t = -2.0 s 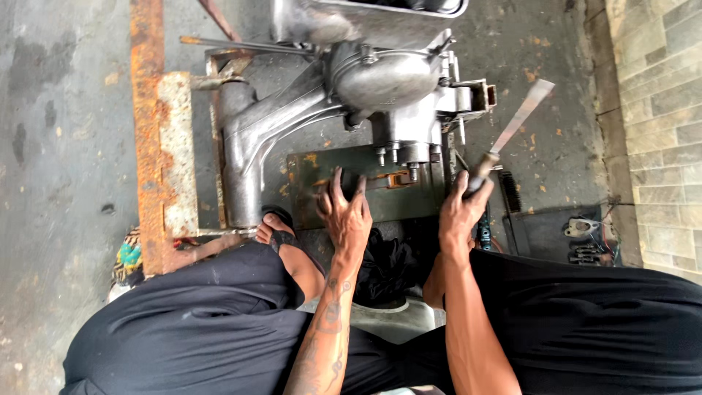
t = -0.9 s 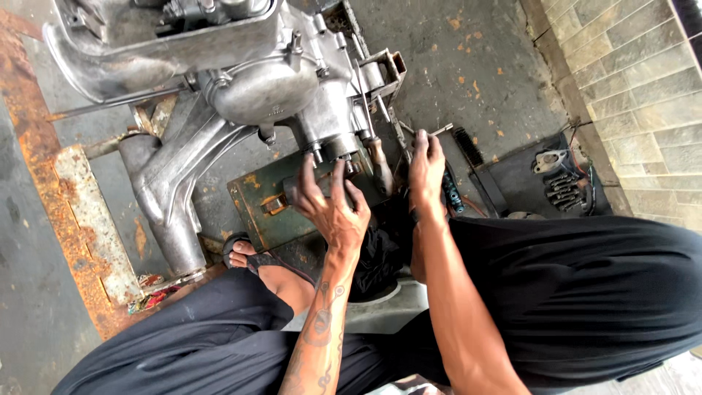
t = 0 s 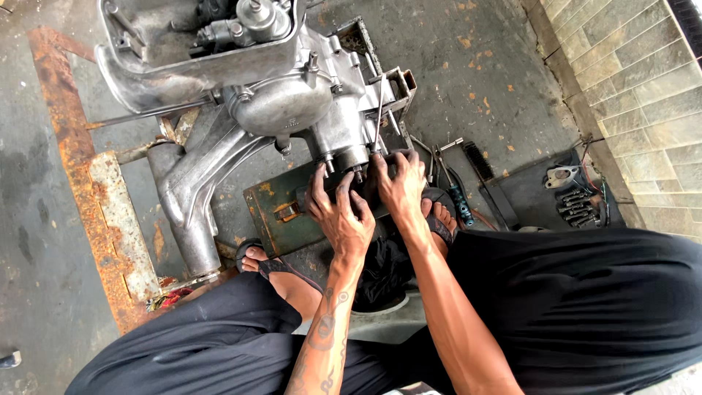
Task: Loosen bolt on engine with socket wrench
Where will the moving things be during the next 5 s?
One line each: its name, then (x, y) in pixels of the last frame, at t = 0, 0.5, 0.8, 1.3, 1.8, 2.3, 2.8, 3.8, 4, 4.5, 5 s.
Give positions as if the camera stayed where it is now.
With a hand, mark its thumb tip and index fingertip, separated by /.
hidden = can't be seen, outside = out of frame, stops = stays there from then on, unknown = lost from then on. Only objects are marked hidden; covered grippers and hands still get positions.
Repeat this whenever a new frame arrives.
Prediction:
Y-shaped socket wrench: (435, 153) (435, 153) (435, 153) (435, 153) (435, 153) (435, 153) (435, 153) (435, 153) (437, 152) (478, 64) outside
dark-handled pliers: hidden hidden hidden hidden (509, 113) (509, 130) stops
blue-handled screwdriver: (461, 203) (461, 203) (461, 203) (475, 184) (494, 160) (518, 129) (466, 134) stops
red-handled pliers: (482, 217) (482, 217) (482, 217) (482, 217) (482, 217) (482, 217) (461, 203) (505, 157) stops
left hand: (350, 192)/(352, 174) (402, 179)/(413, 168) (408, 188)/(419, 181) (447, 178)/(459, 174) (446, 161)/(456, 156) (447, 168)/(456, 163) (446, 162)/(452, 159) (441, 152)/(448, 151) (436, 150)/(445, 148) (434, 91)/(445, 88) outside
right hand: (378, 155)/(386, 165) (441, 147)/(447, 148) (435, 173)/(459, 165) (439, 180)/(449, 166) (493, 126)/(504, 122) (485, 171)/(503, 171) (461, 209)/(469, 211) (461, 149)/(474, 144) (426, 162)/(435, 150) (476, 68)/(485, 53) outside

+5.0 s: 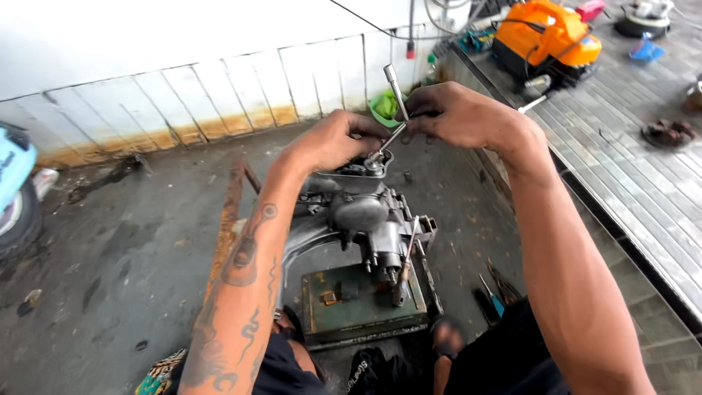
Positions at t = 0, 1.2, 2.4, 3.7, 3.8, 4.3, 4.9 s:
Y-shaped socket wrench: (405, 122) (313, 122) (303, 156) (310, 114) (313, 113) (291, 138) (300, 149)
left hand: (382, 142)/(395, 135) (316, 143)/(327, 131) (315, 169)/(320, 155) (317, 140)/(320, 128) (318, 139)/(320, 128) (293, 142)/(292, 135) (297, 140)/(293, 136)
right hand: (408, 116)/(401, 113) (322, 127)/(328, 119) (313, 155)/(320, 152) (331, 105)/(332, 115) (339, 112)/(337, 116) (323, 98)/(341, 126) (336, 126)/(338, 147)

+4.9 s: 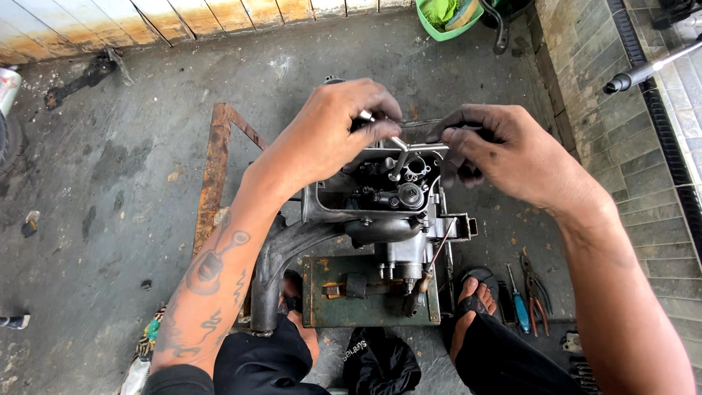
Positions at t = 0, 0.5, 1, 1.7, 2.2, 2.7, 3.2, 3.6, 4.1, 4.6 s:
Y-shaped socket wrench: (406, 147) (414, 156) (419, 149) (434, 135) (413, 142) (414, 158) (421, 151) (419, 157) (408, 155) (405, 158)
left hand: (398, 134)/(395, 129) (404, 103)/(424, 99) (409, 138)/(429, 144) (413, 108)/(427, 102) (419, 107)/(424, 102) (374, 170)/(389, 156) (410, 177)/(427, 155) (412, 180)/(427, 155) (404, 182)/(415, 167) (408, 183)/(413, 169)
right hand: (445, 131)/(437, 154) (439, 155)/(455, 180) (442, 84)/(436, 111) (407, 157)/(460, 92) (415, 178)/(426, 95) (429, 143)/(439, 129) (412, 130)/(445, 54) (398, 169)/(446, 157) (415, 168)/(399, 132) (400, 152)/(454, 177)

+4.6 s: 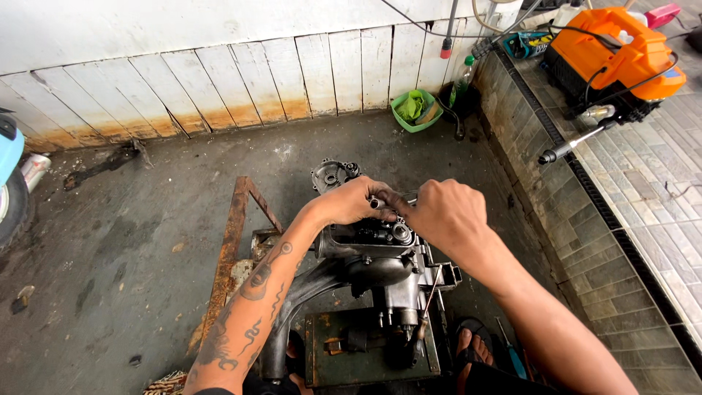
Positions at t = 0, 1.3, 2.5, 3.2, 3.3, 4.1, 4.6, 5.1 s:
left hand: (399, 222)/(402, 213) (398, 224)/(401, 220) (395, 227)/(399, 221) (400, 230)/(400, 224) (398, 231)/(395, 225) (395, 228)/(400, 222) (399, 226)/(400, 217) (397, 230)/(392, 219)
right hand: (392, 197)/(431, 216) (387, 199)/(420, 211) (390, 200)/(428, 212) (397, 210)/(384, 188) (396, 211)/(378, 203) (396, 214)/(390, 191) (394, 193)/(400, 183) (397, 192)/(425, 218)

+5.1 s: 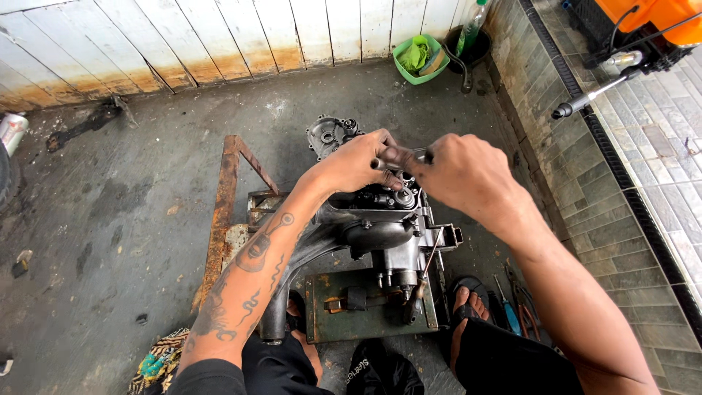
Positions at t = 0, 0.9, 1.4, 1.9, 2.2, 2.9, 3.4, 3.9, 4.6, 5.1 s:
left hand: (401, 190)/(395, 178) (404, 185)/(398, 177) (401, 190)/(400, 176) (402, 186)/(394, 176) (405, 187)/(397, 175) (405, 189)/(398, 177) (410, 185)/(404, 160) (406, 185)/(405, 166) (404, 184)/(401, 162) (406, 181)/(415, 151)
right hand: (403, 149)/(433, 178) (401, 136)/(389, 124) (409, 138)/(429, 134) (410, 133)/(423, 131) (411, 133)/(422, 133) (412, 145)/(415, 125) (411, 139)/(422, 119) (401, 145)/(415, 129) (404, 145)/(415, 127) (398, 153)/(414, 130)

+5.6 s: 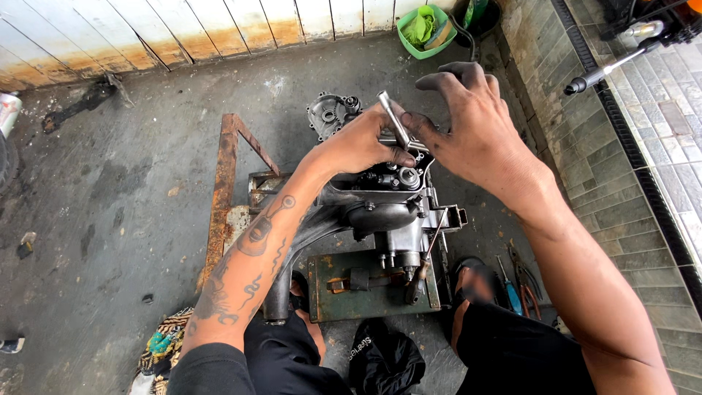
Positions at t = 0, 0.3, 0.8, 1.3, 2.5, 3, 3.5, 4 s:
right hand: (404, 122)/(422, 85) (404, 140)/(418, 115) (425, 115)/(430, 99) (413, 135)/(440, 87) (420, 117)/(445, 66) (409, 128)/(425, 93) (409, 126)/(439, 65) (404, 122)/(424, 83)

